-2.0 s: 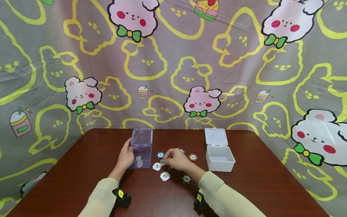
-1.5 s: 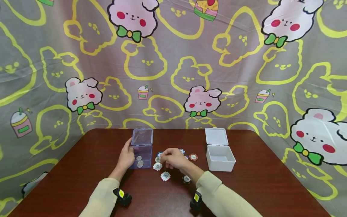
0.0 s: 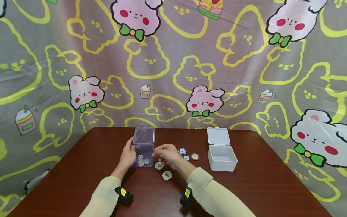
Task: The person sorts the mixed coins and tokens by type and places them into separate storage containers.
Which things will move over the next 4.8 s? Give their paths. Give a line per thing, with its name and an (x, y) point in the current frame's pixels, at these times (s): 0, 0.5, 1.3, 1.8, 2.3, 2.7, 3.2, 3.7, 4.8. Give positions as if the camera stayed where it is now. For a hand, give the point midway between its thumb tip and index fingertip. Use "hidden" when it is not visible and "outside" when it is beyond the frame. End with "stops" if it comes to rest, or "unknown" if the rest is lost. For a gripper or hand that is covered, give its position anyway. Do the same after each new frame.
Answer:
right hand: (153, 153) (159, 156) (169, 159) (169, 161) stops

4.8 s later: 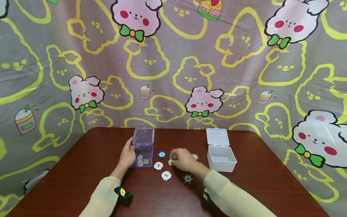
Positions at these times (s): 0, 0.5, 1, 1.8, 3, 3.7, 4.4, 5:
silver coin: (171, 162) (170, 163) (167, 163) (156, 158) (149, 156) stops
right hand: (170, 162) (171, 163) (168, 163) (158, 158) (154, 152) (169, 151) (172, 152) (172, 153)

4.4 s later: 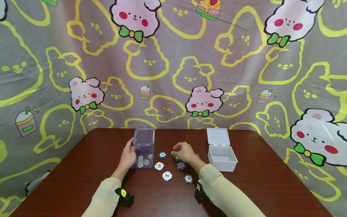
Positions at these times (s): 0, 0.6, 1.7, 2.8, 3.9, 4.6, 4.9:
silver coin: (173, 155) (173, 155) (172, 155) (173, 154) (155, 154) (147, 163) (147, 163)
right hand: (173, 152) (172, 153) (173, 155) (172, 154) (155, 153) (153, 152) (163, 154)

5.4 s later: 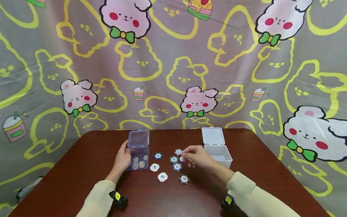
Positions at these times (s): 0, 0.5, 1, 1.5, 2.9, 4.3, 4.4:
left hand: (126, 145) (126, 141) (137, 143) (165, 165) (164, 178) (165, 174) (167, 173)
right hand: (182, 156) (201, 150) (229, 138) (227, 141) (224, 146) stops

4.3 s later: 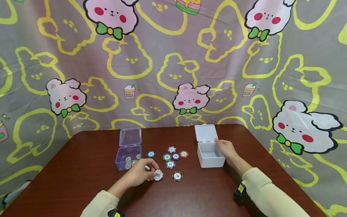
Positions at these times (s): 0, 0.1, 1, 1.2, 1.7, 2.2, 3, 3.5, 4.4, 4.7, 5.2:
white poker chip: (158, 175) (159, 174) (180, 167) (183, 165) (189, 159) (200, 153) (209, 155) (214, 157) hidden hidden hidden
left hand: (157, 173) (159, 172) (178, 166) (181, 164) (188, 157) (197, 152) (198, 153) (191, 161) (177, 174) stops

